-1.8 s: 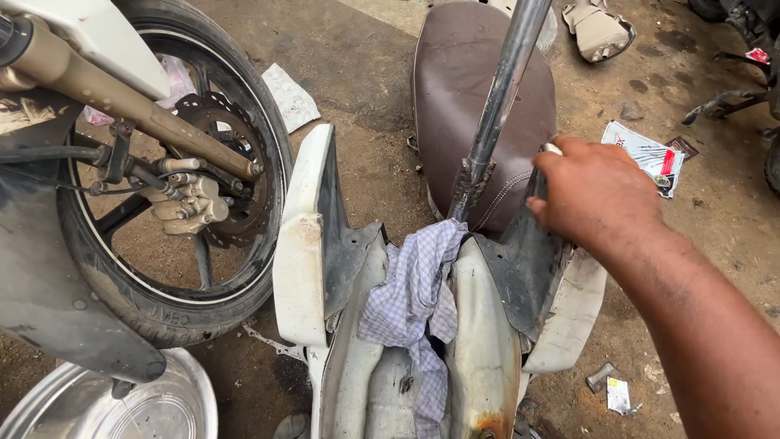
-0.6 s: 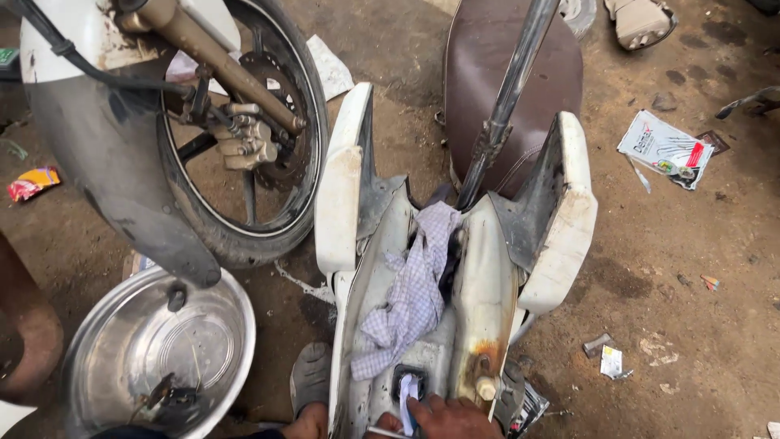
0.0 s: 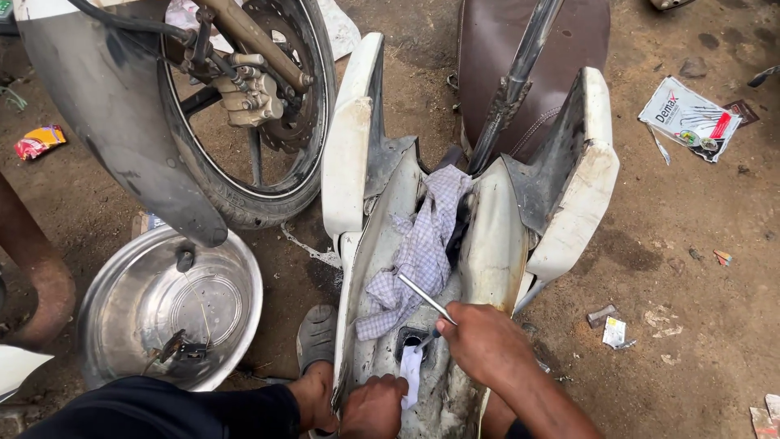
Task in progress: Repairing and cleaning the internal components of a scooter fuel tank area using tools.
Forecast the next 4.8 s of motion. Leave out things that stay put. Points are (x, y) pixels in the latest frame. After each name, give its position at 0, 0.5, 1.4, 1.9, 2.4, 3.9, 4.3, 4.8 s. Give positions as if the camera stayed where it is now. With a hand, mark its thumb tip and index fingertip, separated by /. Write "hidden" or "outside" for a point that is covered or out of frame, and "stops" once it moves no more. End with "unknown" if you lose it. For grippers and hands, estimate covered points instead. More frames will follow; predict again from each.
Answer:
white rag with pink stain: (411, 372) (409, 365) (411, 346) (411, 340) stops
T-handle wrench with blue grip: (439, 311) (407, 383) (480, 308) (442, 322) (439, 315) (416, 313) (413, 361) (426, 376)
left hand: (330, 427)/(316, 397) (332, 423)/(318, 404) (335, 413)/(329, 396) (335, 414)/(321, 388) (369, 392)/(369, 369) (404, 347)/(400, 343) stops
right hand: (434, 329)/(449, 340) (429, 395)/(423, 377) (487, 314)/(497, 324) (448, 326)/(460, 329) (442, 320)/(451, 325) (419, 320)/(428, 323) (430, 373)/(428, 364) (440, 403)/(433, 373)

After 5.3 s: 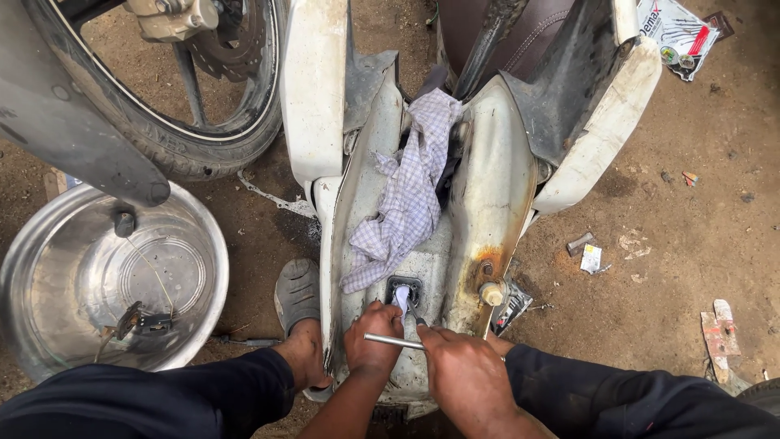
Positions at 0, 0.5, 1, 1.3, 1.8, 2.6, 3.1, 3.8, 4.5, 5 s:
white rag with pink stain: (401, 300) (401, 305) (403, 303) (405, 301) (402, 298) (458, 263) (380, 70) outside (198, 114) (231, 132)
T-handle wrench with blue grip: (414, 339) (414, 272) (385, 296) (400, 328) (398, 315) (607, 136) (428, 211) (434, 277) stops
left hand: (398, 320)/(400, 314) (397, 316)/(397, 312) (393, 320)/(393, 313) (394, 320)/(394, 316) (388, 329)/(389, 325) (407, 277)/(435, 246) (331, 384)/(320, 330) outside (146, 67)/(153, 51) (174, 92)/(232, 104)
right hand: (435, 349)/(425, 329) (416, 280)/(425, 284) (404, 318)/(406, 312) (422, 340)/(414, 325) (420, 327)/(412, 319) (665, 191)/(654, 161) (441, 264)/(437, 230) (346, 72)/(332, 86) (191, 55)/(200, 30) (239, 68)/(225, 60)

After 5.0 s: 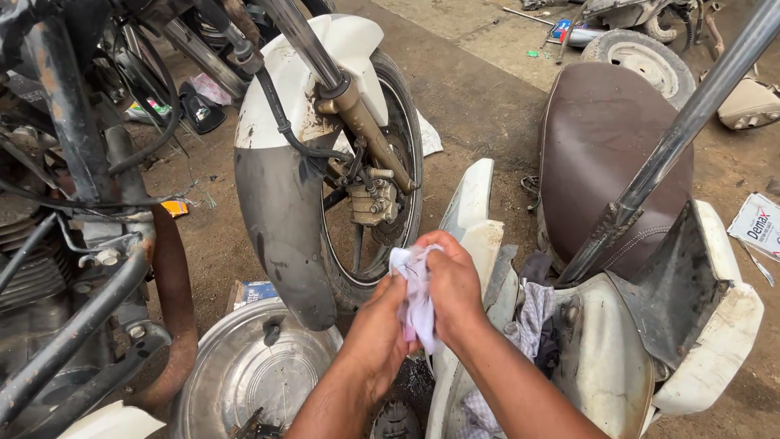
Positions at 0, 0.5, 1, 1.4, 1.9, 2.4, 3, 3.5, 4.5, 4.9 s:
white fuel tank: (561, 378) (561, 378) (561, 378) (561, 378) (561, 378) (561, 378) (550, 379) (527, 389) (551, 390) (550, 390)
white rag with pink stain: (416, 293) (351, 283) (337, 291) (381, 294) (381, 315) (382, 313) (454, 284) hidden hidden hidden
left hand: (397, 269)/(420, 276) (304, 227)/(331, 241) (300, 236)/(324, 265) (378, 241)/(387, 237) (346, 243)/(366, 277) (349, 239)/(366, 271) (498, 294)/(429, 245) (489, 294)/(435, 253) (512, 282)/(462, 264) (506, 282)/(454, 263)
right hand: (426, 253)/(419, 248) (436, 281)/(421, 259) (599, 352)/(571, 331) outside/(740, 404) (740, 415)/(717, 409) (737, 428)/(722, 422) outside outside outside outside

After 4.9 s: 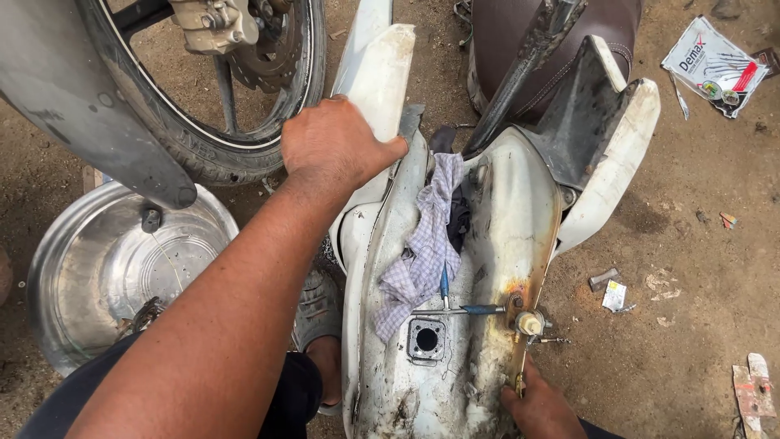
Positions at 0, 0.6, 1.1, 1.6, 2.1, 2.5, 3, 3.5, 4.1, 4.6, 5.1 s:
white fuel tank: (456, 268) (448, 267) (439, 262) (444, 263) (441, 268) (439, 267) (433, 266) (436, 266) (439, 274) stops
white rag with pink stain: hidden hidden hidden (327, 242) (294, 281) hidden hidden hidden hidden hidden (360, 263)
T-handle wrench with blue grip: (450, 306) (450, 306) (450, 306) (450, 306) (450, 306) (450, 306) (450, 306) (450, 306) (450, 306) (450, 306) (447, 289)
left hand: (402, 146)/(337, 128) (419, 137)/(352, 119) (413, 150)/(343, 117) (351, 248)/(317, 226) (308, 268)/(296, 245) (324, 317)/(300, 300) (323, 331)/(301, 311) (327, 330)/(309, 314) (321, 322)/(324, 314) (330, 319)/(321, 312) (373, 253)/(371, 223)
right hand: (505, 391)/(528, 350) (501, 388)/(506, 360) (496, 374)/(511, 356) (491, 375)/(511, 362) (488, 381)/(513, 365) (485, 374)/(513, 363) (478, 376)/(502, 370) (481, 379)/(505, 370) (389, 369)/(404, 309) (421, 356)/(423, 324) (478, 302)/(450, 287)

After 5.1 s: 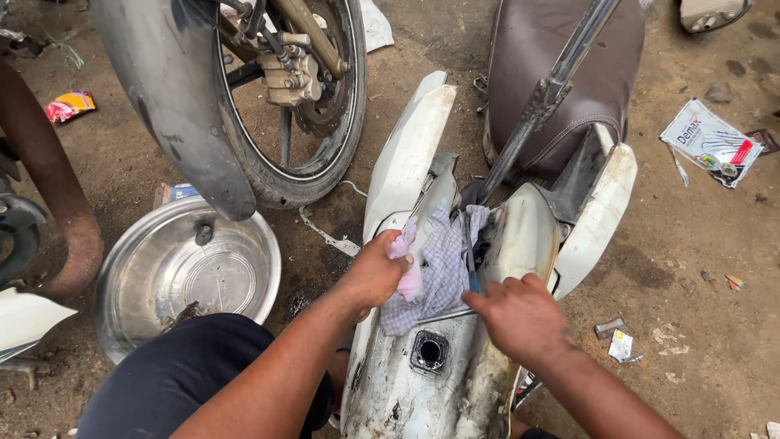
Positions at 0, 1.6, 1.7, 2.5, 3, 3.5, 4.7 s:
checkered cloth: (436, 271) (436, 271) (436, 271) (473, 255) (522, 90) (500, 225) (446, 340)
white rag with pink stain: (406, 262) (321, 161) (366, 156) (500, 256) stops
T-handle wrench with blue grip: (469, 299) hidden (676, 313) (713, 308) (727, 289) (711, 288) (514, 320)
left hand: (412, 261)/(410, 240) (311, 140)/(302, 181) (374, 154)/(367, 166) (461, 239)/(453, 229) outside (592, 71)/(591, 89) (415, 331)/(437, 302)

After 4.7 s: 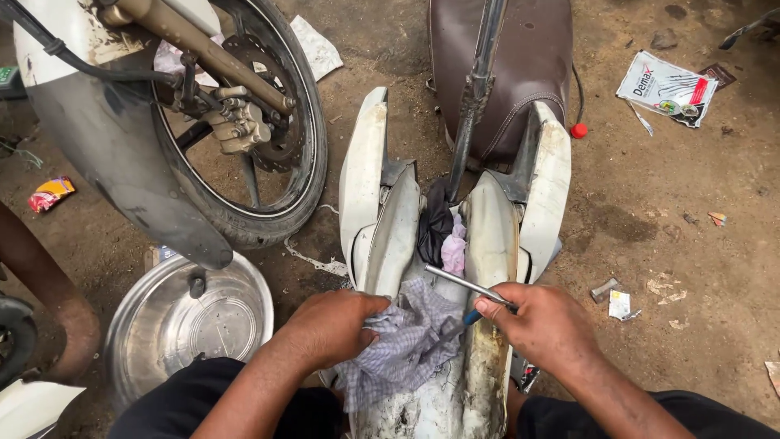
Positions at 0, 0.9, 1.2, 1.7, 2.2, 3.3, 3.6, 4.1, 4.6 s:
checkered cloth: (400, 344) (396, 349) (380, 358) (384, 361) (393, 353) (404, 366) (403, 365) (404, 368) (416, 359)
T-handle wrench with blue grip: (475, 307) (451, 313) (432, 327) (442, 320) (459, 316) (431, 335) (438, 330) (483, 326) (454, 334)
left hand: (371, 343)/(389, 310) (370, 357)/(382, 339) (365, 357)/(378, 349) (341, 345)/(370, 339) (393, 436)/(427, 406) (390, 377)/(392, 363) (365, 352)/(386, 319) (374, 347)/(373, 342) (383, 346)/(368, 341)
right hand: (479, 306)/(488, 310) (446, 317)/(456, 318) (428, 339)/(439, 339) (437, 336)/(455, 345) (459, 321)/(481, 331) (429, 346)/(448, 351) (434, 341)/(453, 348) (488, 335)/(502, 342) (455, 342)/(466, 342)

